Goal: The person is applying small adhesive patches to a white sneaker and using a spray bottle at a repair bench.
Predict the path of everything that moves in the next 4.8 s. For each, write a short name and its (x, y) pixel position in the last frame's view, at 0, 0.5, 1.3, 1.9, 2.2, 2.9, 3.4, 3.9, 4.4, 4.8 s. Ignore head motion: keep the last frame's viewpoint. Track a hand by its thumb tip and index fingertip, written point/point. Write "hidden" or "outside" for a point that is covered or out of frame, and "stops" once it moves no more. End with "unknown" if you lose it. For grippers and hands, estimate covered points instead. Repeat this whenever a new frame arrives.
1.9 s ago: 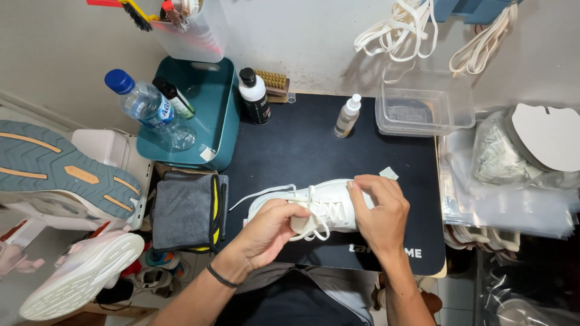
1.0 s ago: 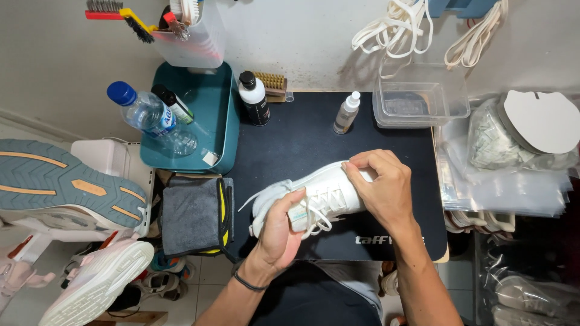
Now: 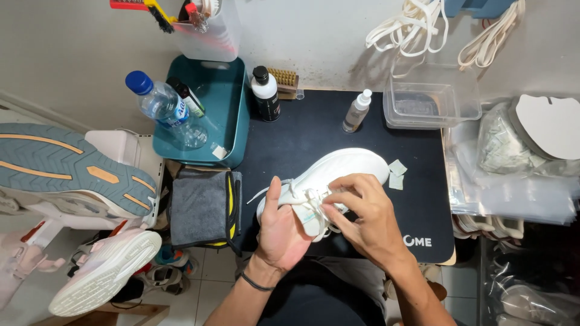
white sneaker: (324, 188) (316, 180) (318, 195) (321, 185) (322, 186) (324, 194) (325, 192) (324, 192) (323, 200) (322, 202)
left hand: (275, 175)/(334, 165) (262, 171)/(326, 160) (276, 175)/(334, 173) (274, 164)/(332, 168) (278, 164)/(333, 167) (285, 166)/(337, 176) (286, 167)/(338, 174) (283, 168)/(337, 173) (285, 171)/(337, 178) (287, 172)/(339, 180)
right hand: (323, 205)/(327, 202) (317, 198)/(317, 195) (319, 204)/(326, 203) (344, 191)/(338, 192) (325, 208)/(320, 208) (351, 204)/(334, 214) (333, 209)/(330, 212) (346, 187)/(332, 186) (332, 203)/(323, 207) (331, 195)/(332, 200)

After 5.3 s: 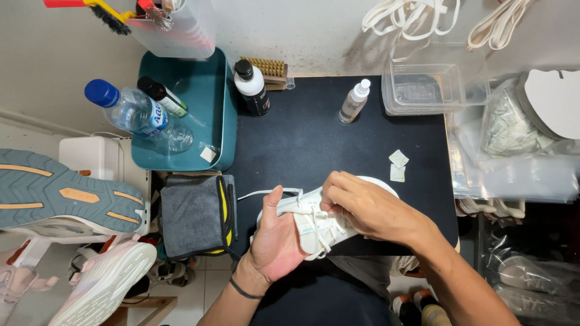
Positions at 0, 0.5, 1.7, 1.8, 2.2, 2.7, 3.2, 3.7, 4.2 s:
white sneaker: (324, 213) (324, 204) (322, 201) (322, 201) (322, 203) (320, 203) (319, 198) stops
left hand: (279, 184)/(338, 187) (270, 183)/(333, 183) (274, 186)/(331, 177) (276, 187)/(330, 178) (281, 191)/(334, 181) (282, 194)/(331, 178) (276, 189)/(326, 175) stops
right hand: (336, 205)/(332, 212) (339, 207)/(341, 213) (334, 213)/(327, 210) (329, 212)/(326, 209) (337, 219)/(341, 223) (333, 206)/(342, 212) (337, 208)/(340, 213) stops

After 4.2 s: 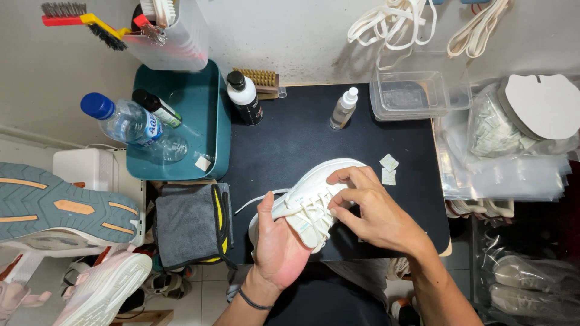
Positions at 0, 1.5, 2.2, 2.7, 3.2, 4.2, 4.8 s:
white sneaker: (313, 201) (307, 211) (316, 193) (323, 195) (322, 196) (314, 185) (318, 171)
left hand: (268, 191)/(317, 177) (323, 227)/(327, 190) (292, 184)/(323, 177) (297, 188)/(322, 180) (318, 199)/(337, 183) (301, 193)/(325, 173) (320, 196)/(312, 160)
right hand: (331, 210)/(334, 216) (326, 202)/(318, 193) (319, 226)/(314, 216) (319, 233)/(335, 232) (329, 194)/(329, 186) (324, 199)/(332, 211) (329, 216)/(331, 211)

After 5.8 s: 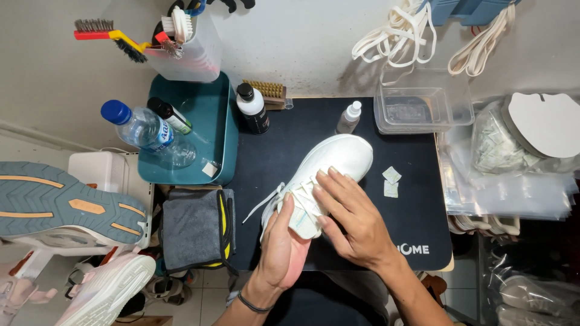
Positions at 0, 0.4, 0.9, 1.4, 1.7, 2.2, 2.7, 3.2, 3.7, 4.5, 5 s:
white sneaker: (315, 186) (304, 194) (304, 198) (299, 210) (306, 209) (309, 203) (306, 193) (282, 204) (288, 197) (290, 162) (306, 159)
small clear spray bottle: (348, 120) (348, 120) (348, 120) (348, 120) (348, 120) (348, 120) (348, 120) (348, 120) (342, 116) (365, 207) (346, 198)
left hand: (288, 193)/(314, 176) (277, 202)/(304, 184) (282, 211)/(300, 187) (291, 241)/(274, 213) (290, 208)/(285, 212) (311, 220)/(294, 219) (270, 181)/(263, 182) (253, 177)/(274, 174) (234, 183)/(268, 176) (238, 169)/(275, 166) (253, 160)/(291, 147)
right hand: (320, 217)/(314, 190) (312, 220)/(303, 190) (303, 240)/(314, 185) (308, 228)/(314, 219) (327, 200)/(314, 193) (330, 202)/(325, 186) (336, 196)/(324, 188) (305, 239)/(303, 222) (332, 127)/(349, 104) (379, 189)/(367, 162) (332, 209)/(340, 169)

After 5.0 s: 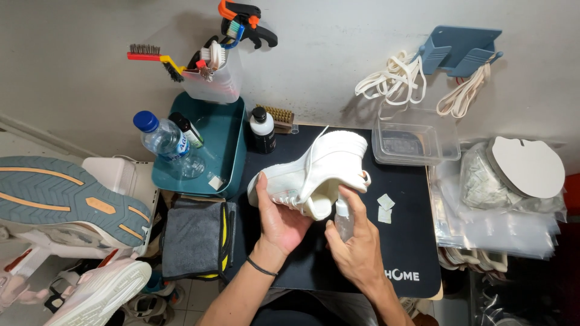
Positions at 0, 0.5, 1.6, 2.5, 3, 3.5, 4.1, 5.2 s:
white sneaker: (310, 177) (316, 181) (314, 181) (316, 184) (308, 190) (304, 231) (316, 210) (323, 198)
small clear spray bottle: (344, 217) (342, 218) (346, 218) (363, 215) (386, 207) (346, 157) stops
pair of small white square packets: (385, 208) (385, 208) (385, 208) (385, 208) (385, 208) (385, 208) (387, 205) (357, 220)
left hand: (262, 174)/(297, 167) (267, 174)/(306, 166) (268, 180)/(307, 173) (269, 185)/(305, 185) (260, 182)/(294, 201) (291, 178)/(286, 195) (314, 173)/(280, 195) (320, 225)/(299, 189)
right hand: (331, 225)/(340, 189) (322, 218)/(348, 190) (330, 219)/(352, 194) (363, 207)/(360, 193) (368, 199)/(395, 187) (339, 167)/(349, 134) (383, 214)/(375, 192) (351, 223)/(352, 217)

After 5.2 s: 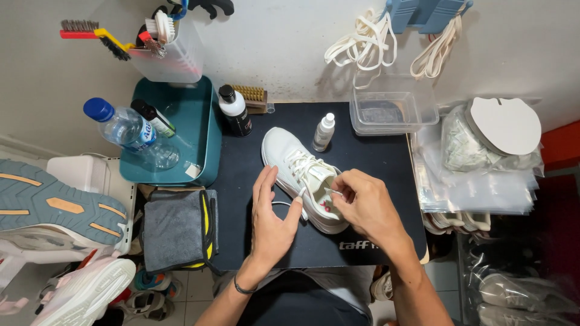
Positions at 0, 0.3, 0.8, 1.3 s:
left hand: (301, 202)/(277, 167) (298, 198)/(280, 167) (318, 202)/(317, 192) (402, 176)/(412, 166)
right hand: (333, 197)/(334, 192) (327, 198)/(330, 197) (378, 191)/(378, 203) (534, 146)/(518, 154)

